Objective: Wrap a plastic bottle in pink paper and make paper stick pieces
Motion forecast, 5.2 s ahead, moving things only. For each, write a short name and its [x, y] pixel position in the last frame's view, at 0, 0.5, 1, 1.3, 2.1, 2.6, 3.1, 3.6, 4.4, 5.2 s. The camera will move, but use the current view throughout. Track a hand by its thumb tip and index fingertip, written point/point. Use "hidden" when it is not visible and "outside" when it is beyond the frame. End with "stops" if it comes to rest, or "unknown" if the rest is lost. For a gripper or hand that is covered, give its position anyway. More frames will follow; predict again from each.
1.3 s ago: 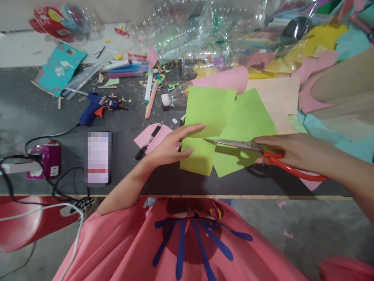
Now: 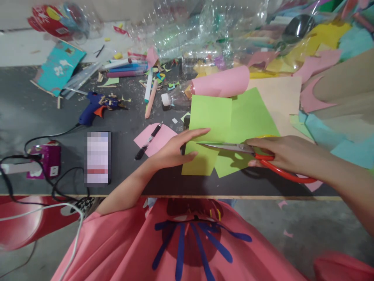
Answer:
scissors with red and yellow handles: [252, 149] [249, 150] [245, 152] [245, 153] [244, 152] [247, 152] [292, 137] [289, 137] stops
small lime green paper: [208, 134] [208, 134] [210, 135] [211, 135] [211, 136] [207, 134] [204, 134] [206, 137] [192, 113] [201, 134]
left hand: [197, 154]/[210, 130] [197, 154]/[210, 130] [198, 155]/[212, 132] [199, 156]/[212, 132] [198, 156]/[212, 132] [195, 153]/[209, 129] [193, 152]/[208, 127] [195, 153]/[210, 131] [183, 125]/[186, 117] [196, 133]/[189, 131]
right hand: [244, 162]/[240, 148] [242, 161]/[240, 151] [237, 163]/[235, 151] [236, 164]/[236, 154] [237, 163]/[235, 151] [241, 161]/[240, 150] [295, 148]/[289, 132] [245, 143]/[239, 133] [211, 134]/[203, 115] [223, 116]/[211, 115]

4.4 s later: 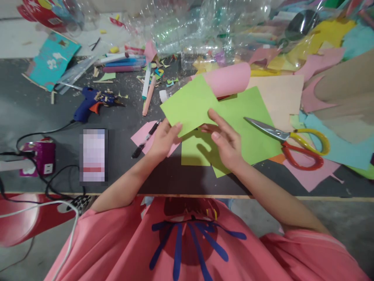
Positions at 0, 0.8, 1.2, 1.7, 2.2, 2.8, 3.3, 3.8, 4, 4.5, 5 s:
small lime green paper: [191, 111] [199, 133] [194, 145] [195, 145] [195, 146] [198, 145] [197, 146] [197, 147] [195, 146] [194, 152] [195, 147]
left hand: [181, 123]/[185, 115] [194, 132]/[188, 129] [196, 135]/[191, 132] [188, 129]/[192, 125] [187, 132]/[196, 130] [197, 138]/[196, 131] [196, 138]/[197, 133] [195, 137]/[197, 132] [195, 137]/[198, 133] [197, 140]/[200, 137] [196, 137]/[198, 133]
right hand: [209, 133]/[202, 114] [222, 115]/[210, 114] [195, 135]/[196, 136] [202, 131]/[196, 129] [201, 132]/[199, 131] [199, 136]/[198, 134] [199, 137]/[198, 136] [199, 137]/[199, 136] [199, 136]/[198, 135] [202, 136]/[198, 141] [214, 125]/[210, 133]

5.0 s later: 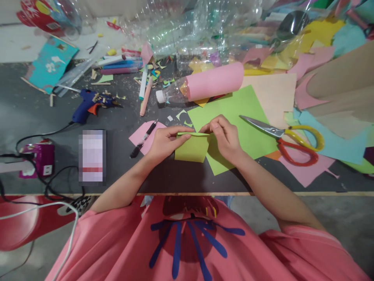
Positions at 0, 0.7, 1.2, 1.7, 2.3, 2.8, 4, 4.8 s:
left hand: [193, 135]/[194, 132] [190, 131]/[191, 127] [191, 134]/[192, 132] [193, 137]/[192, 136] [187, 130]/[188, 127] [188, 128]/[187, 125] [191, 133]/[192, 130] [189, 134]/[193, 131]
right hand: [209, 123]/[206, 132] [196, 132]/[195, 132] [195, 134]/[194, 134] [195, 137]/[193, 139] [200, 129]/[199, 130] [202, 127]/[200, 126] [194, 133]/[193, 134] [196, 135]/[195, 134]

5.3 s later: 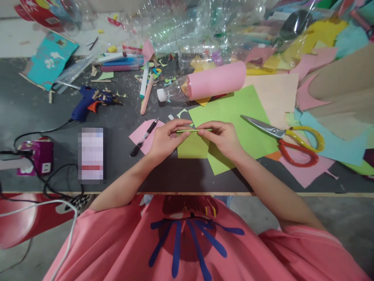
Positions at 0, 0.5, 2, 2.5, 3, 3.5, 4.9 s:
left hand: [191, 133]/[191, 124] [191, 133]/[191, 132] [191, 129]/[194, 125] [191, 131]/[194, 127] [190, 130]/[194, 129] [190, 131]/[193, 128] [193, 131]/[196, 132]
right hand: [195, 132]/[195, 131] [197, 132]/[196, 132] [197, 130]/[199, 128] [197, 132]/[198, 130] [196, 130]/[198, 134] [198, 129]/[200, 138] [194, 133]/[199, 139]

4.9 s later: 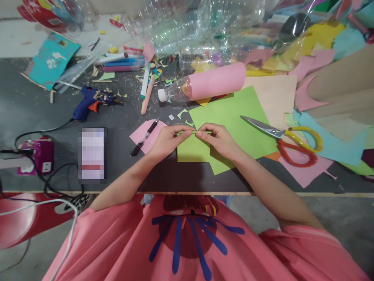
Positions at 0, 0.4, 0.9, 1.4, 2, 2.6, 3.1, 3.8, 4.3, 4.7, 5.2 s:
small lime green paper: [194, 146] [193, 144] [193, 143] [194, 142] [196, 143] [195, 143] [195, 143] [194, 143] [194, 141] [194, 139] [197, 135]

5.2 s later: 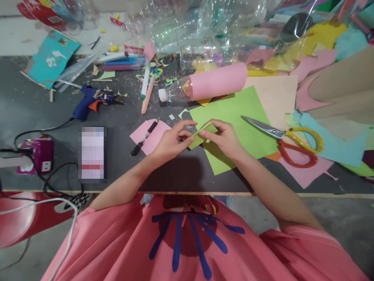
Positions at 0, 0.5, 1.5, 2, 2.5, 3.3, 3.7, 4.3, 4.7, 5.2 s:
left hand: [194, 138]/[195, 126] [201, 154]/[197, 116] [197, 154]/[201, 118] [197, 157]/[204, 118] [196, 154]/[201, 117] [200, 154]/[197, 112] [196, 138]/[195, 117] [197, 144]/[200, 128] [196, 138]/[193, 121] [196, 139]/[193, 123]
right hand: [195, 132]/[204, 136] [197, 131]/[198, 135] [188, 142]/[197, 142] [192, 138]/[193, 145] [190, 141]/[201, 149] [190, 144]/[201, 150] [192, 142]/[204, 149] [195, 138]/[206, 144] [192, 138]/[198, 138] [192, 139]/[199, 138]

